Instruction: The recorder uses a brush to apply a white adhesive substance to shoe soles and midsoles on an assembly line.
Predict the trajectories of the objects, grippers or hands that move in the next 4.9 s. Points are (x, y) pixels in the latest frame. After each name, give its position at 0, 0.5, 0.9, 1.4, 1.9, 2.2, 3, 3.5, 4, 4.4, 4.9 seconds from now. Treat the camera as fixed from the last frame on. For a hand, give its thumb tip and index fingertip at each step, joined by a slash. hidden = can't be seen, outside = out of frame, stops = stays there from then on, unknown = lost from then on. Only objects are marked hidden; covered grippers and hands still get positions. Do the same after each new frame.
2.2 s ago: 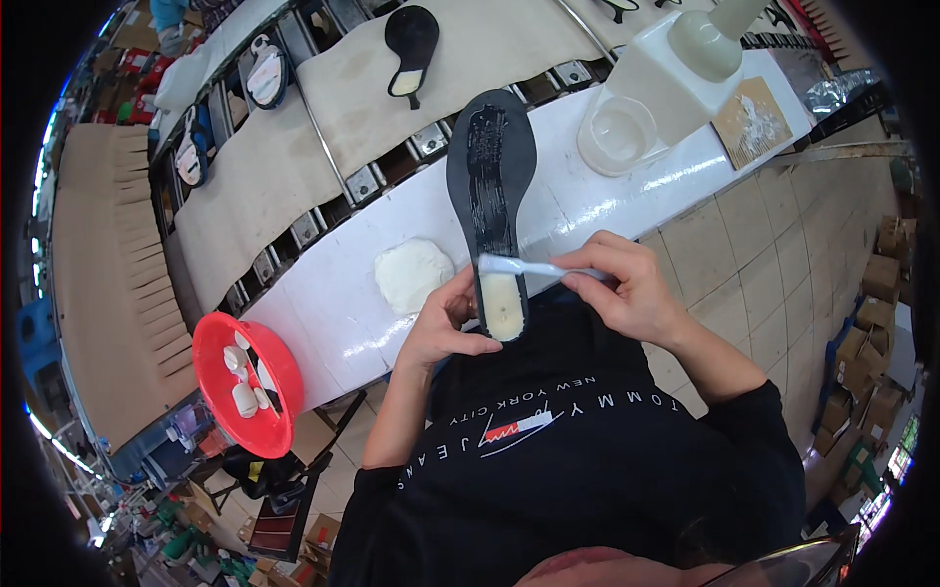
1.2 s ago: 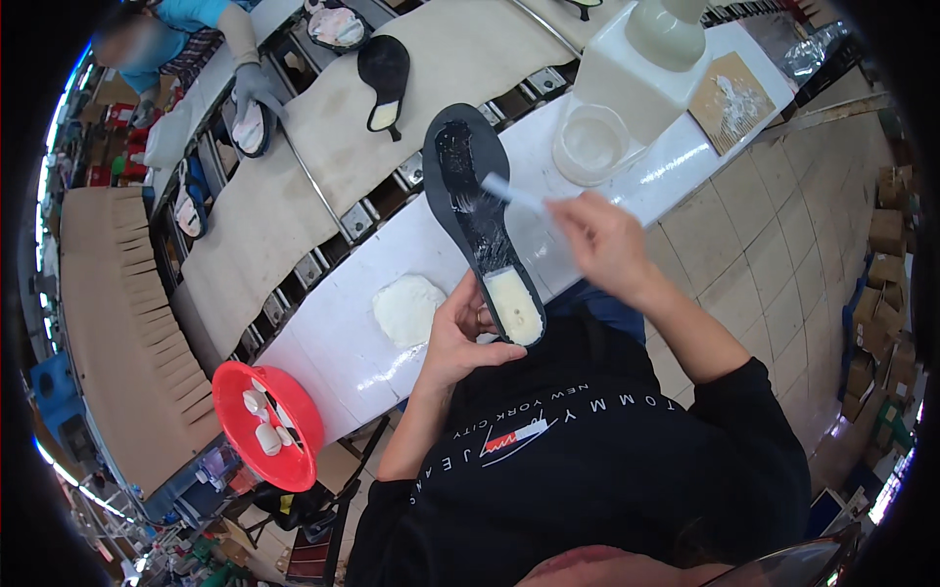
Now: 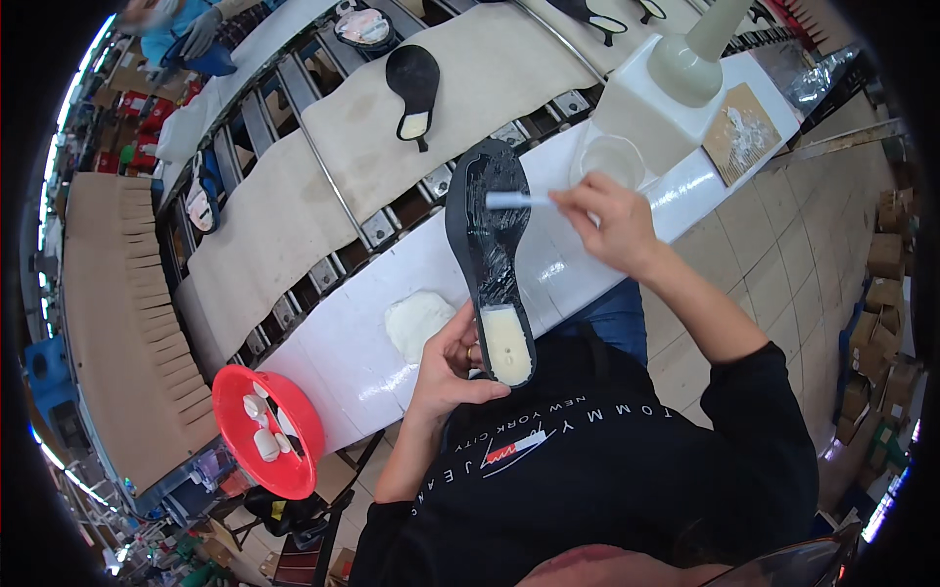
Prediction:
light blue toothbrush: (540, 201) (534, 177) (526, 145) (505, 151) (499, 187) (501, 218) (533, 288) (522, 314) (511, 343) (501, 265) (511, 197)
black shoe sole with cream heel: (491, 257) (485, 260) (482, 258) (483, 264) (486, 256) (483, 257) (472, 248) (460, 248) (427, 240) (393, 236) (328, 207)
left hand: (506, 391)/(488, 289) (500, 392)/(479, 292) (498, 391)/(477, 294) (504, 385)/(479, 293) (514, 378)/(488, 283) (513, 377)/(485, 281) (513, 370)/(483, 276) (488, 327)/(455, 254) (459, 325)/(420, 251) (439, 312)/(400, 262) (362, 266)/(330, 229)
right hand: (568, 212)/(559, 203) (557, 184)/(551, 178) (541, 150)/(539, 149) (533, 156)/(526, 148) (514, 203)/(508, 196) (520, 230)/(519, 224) (563, 300)/(557, 292) (567, 319)/(557, 310) (554, 332)/(538, 327) (543, 288)/(531, 274) (547, 229)/(534, 214)

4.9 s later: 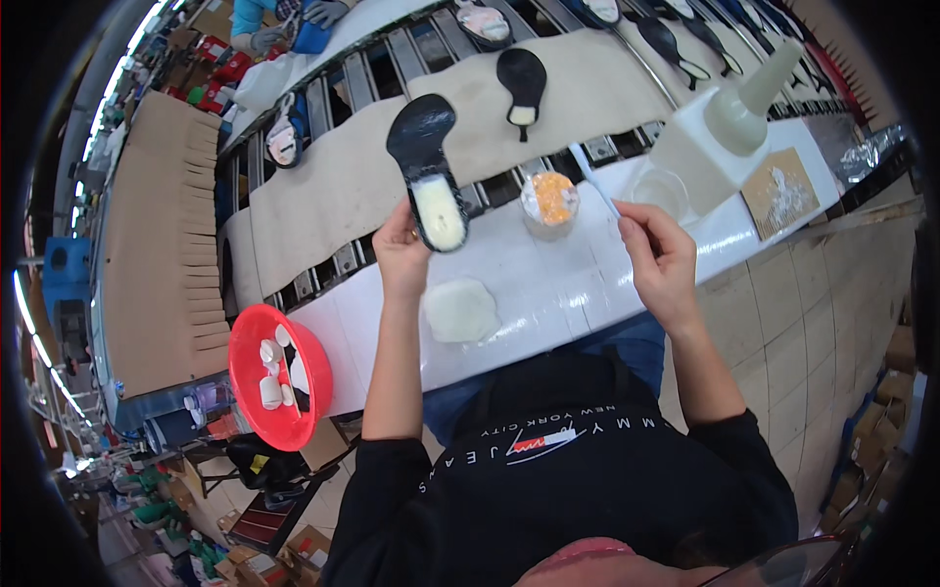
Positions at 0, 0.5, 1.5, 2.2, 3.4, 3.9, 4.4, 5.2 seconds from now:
light blue toothbrush: (601, 191) (593, 201) (554, 237) (539, 231) (370, 231) (342, 141) (310, 131) (299, 99)
black shoe sole with cream heel: (427, 166) (369, 166) stops
stack of white pads: (461, 311) (461, 311) (466, 314) (451, 284) (349, 240) (291, 205) (287, 172) (282, 163)
left hand: (446, 226)/(424, 186) (357, 244)/(318, 243) (474, 321)/(442, 282) (433, 287)/(442, 271) (405, 262)/(395, 235) (305, 213)/(304, 199) (299, 186)/(301, 173) (298, 170)/(295, 164)
right hand: (625, 224)/(617, 209) (612, 232)/(606, 215) (555, 271)/(549, 273) (546, 259)/(538, 242) (391, 243)/(395, 237) (358, 154)/(356, 143) (323, 126)/(316, 126) (305, 115)/(313, 110)

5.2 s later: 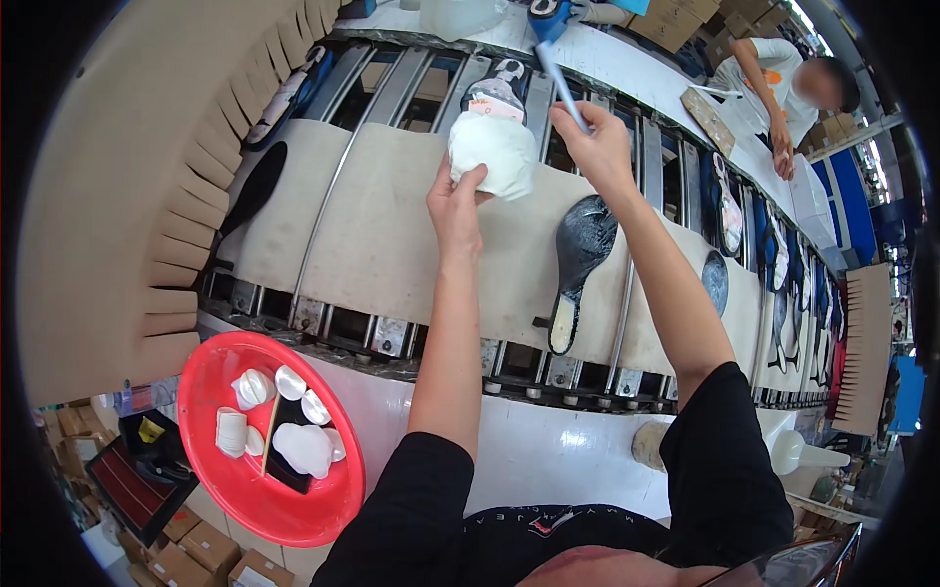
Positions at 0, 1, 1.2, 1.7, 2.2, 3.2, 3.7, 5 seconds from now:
light blue toothbrush: (564, 91) (485, 147) (505, 135) (523, 122) (532, 97) (542, 111) (544, 108) outside
stack of white pads: (492, 154) (494, 151) (498, 149) (494, 156) (401, 166) (457, 165) (467, 167) (528, 506)
single thin white pad: hidden hidden hidden (509, 137) (516, 144) (511, 129) (518, 120) (588, 299)
left hand: (480, 168)/(474, 149) (504, 177)/(500, 153) (502, 177)/(502, 158) (500, 174)/(504, 165) (392, 182)/(399, 167) (447, 172)/(473, 159) (453, 171)/(476, 153) (518, 465)/(516, 447)
right hand: (555, 118)/(559, 118) (514, 162)/(516, 155) (523, 160)/(524, 154) (521, 147)/(524, 145) (519, 134)/(521, 139) (513, 128)/(552, 119) (506, 123)/(574, 115) outside

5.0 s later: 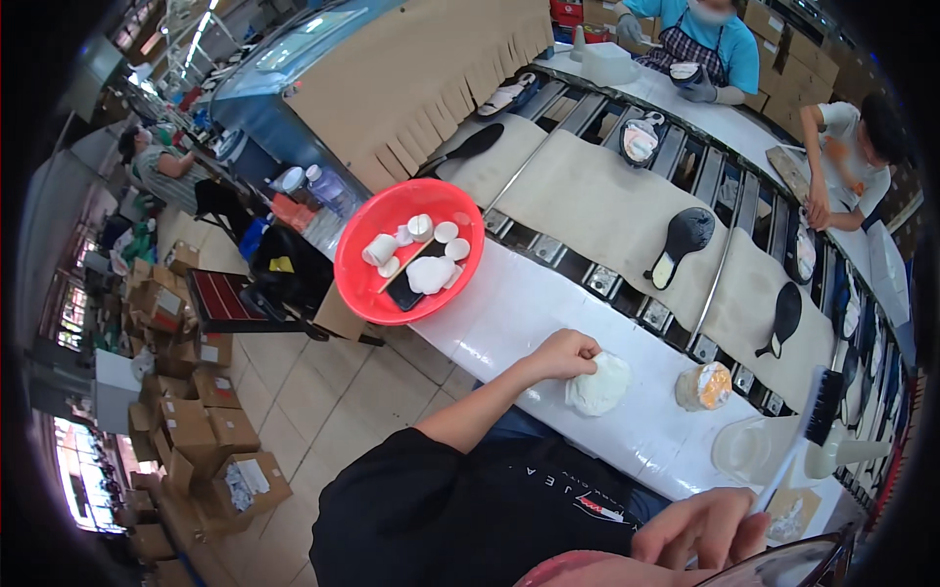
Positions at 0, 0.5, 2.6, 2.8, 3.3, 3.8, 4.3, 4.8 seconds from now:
light blue toothbrush: (793, 448) (763, 392) (729, 460) (732, 466) (723, 408) (733, 377) (680, 423) (645, 447)
black shoe sole with cream heel: (464, 150) (482, 141) (657, 388) (656, 387) (658, 393) (652, 400) (654, 393) (648, 391)
stack of white pads: (598, 383) (600, 363) stops
left hand: (597, 370)/(599, 361) (475, 154)/(474, 147) (595, 458)/(648, 406) (587, 451)/(636, 404) (591, 452)/(637, 404) (579, 451)/(621, 416) (579, 450)/(629, 406) (581, 456)/(628, 408)
right hand: (764, 501)/(693, 572) (764, 427)/(696, 485) (728, 481)/(730, 470) (729, 484)/(725, 476) (726, 436)/(721, 425) (737, 397)/(741, 386) (686, 444)/(690, 432) (645, 474)/(652, 459)

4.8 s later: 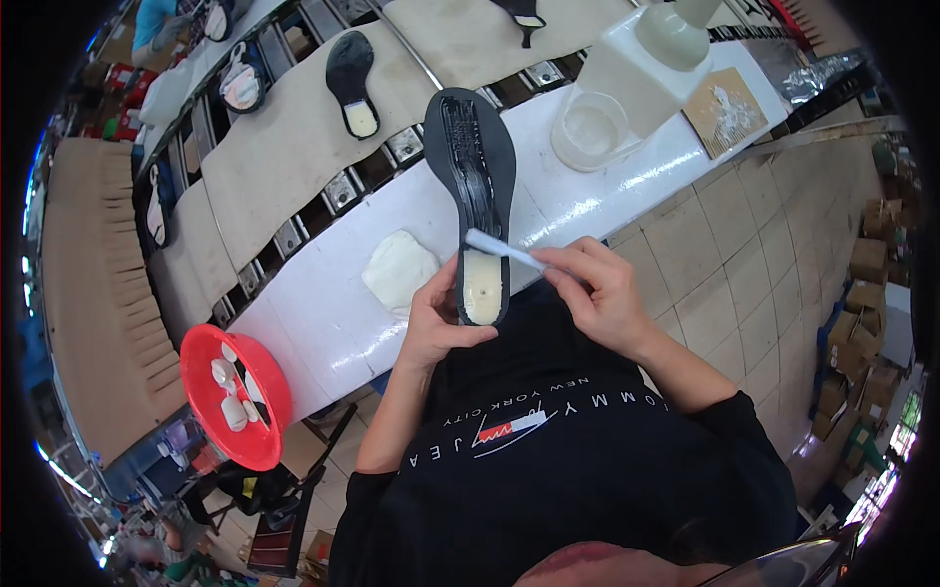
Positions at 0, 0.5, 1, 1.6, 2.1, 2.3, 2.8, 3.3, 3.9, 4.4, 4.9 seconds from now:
light blue toothbrush: (523, 258) (540, 232) (547, 162) (500, 210) (515, 118) (495, 141) (488, 92) (475, 103) (480, 117) (426, 138) (429, 223)
black shoe sole with cream heel: (476, 203) (472, 203) (470, 210) (460, 213) (452, 216) (449, 220) (447, 224) (444, 223) (446, 226) (444, 225) (441, 216)
left hand: (494, 335)/(473, 246) (497, 338)/(476, 249) (483, 351)/(465, 259) (463, 353)/(451, 261) (451, 359)/(445, 268) (444, 358)/(442, 268) (444, 365)/(440, 276) (451, 364)/(446, 275) (461, 360)/(449, 270) (463, 357)/(448, 269) (463, 351)/(444, 256)
right hand: (557, 273)/(543, 258) (571, 257)/(560, 239) (573, 190)/(566, 175) (538, 206)/(523, 192) (547, 131)/(536, 121) (531, 137)/(521, 131) (514, 99)/(509, 98) (493, 108)/(490, 103) (504, 129)/(498, 123) (459, 141)/(449, 135) (462, 227)/(452, 220)

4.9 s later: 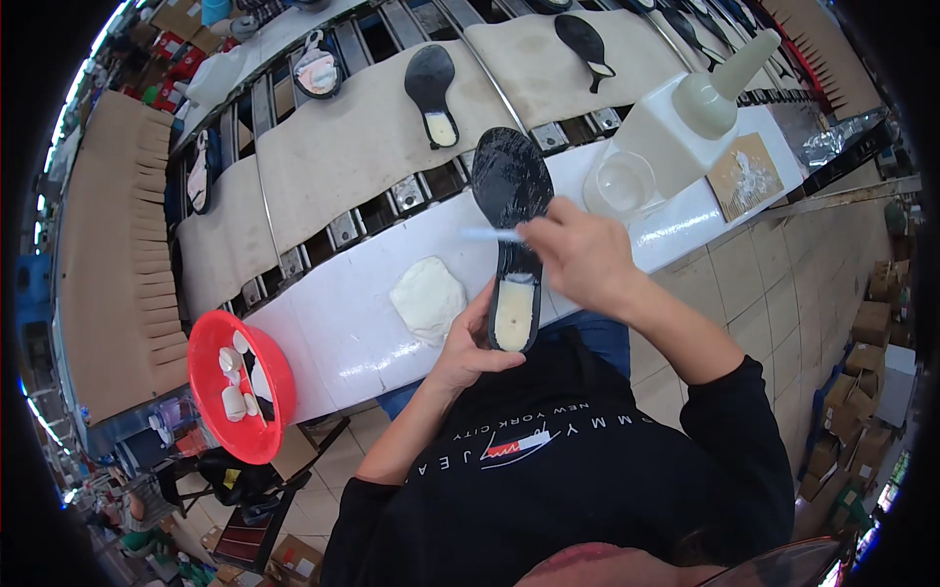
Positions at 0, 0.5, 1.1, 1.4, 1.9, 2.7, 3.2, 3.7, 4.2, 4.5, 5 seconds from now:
light blue toothbrush: (508, 235) (547, 226) (551, 281) (556, 280) (528, 331) (547, 238) (545, 189) (521, 249) (515, 262) (511, 256) (463, 253)
black shoe sole with cream heel: (515, 232) (514, 232) (508, 226) (503, 223) (495, 218) (445, 200) (426, 193) (288, 157) (297, 181) stops
left hand: (522, 363)/(509, 272) (523, 358)/(508, 268) (530, 347)/(514, 271) (522, 330)/(501, 251) (507, 301)/(493, 235) (473, 265)/(452, 218) (456, 267)/(434, 216) (315, 188)/(302, 170) (315, 226)/(292, 205) (316, 223)/(286, 203) (298, 222)/(273, 218)
right hand: (538, 243)/(531, 235) (571, 243)/(564, 235) (583, 295)/(576, 287) (595, 285)/(586, 276) (570, 323)/(564, 315) (576, 262)/(568, 254) (577, 218)/(566, 213) (533, 265)/(521, 282) (532, 271)/(516, 295) (526, 264)/(510, 291) (484, 258)/(480, 281)

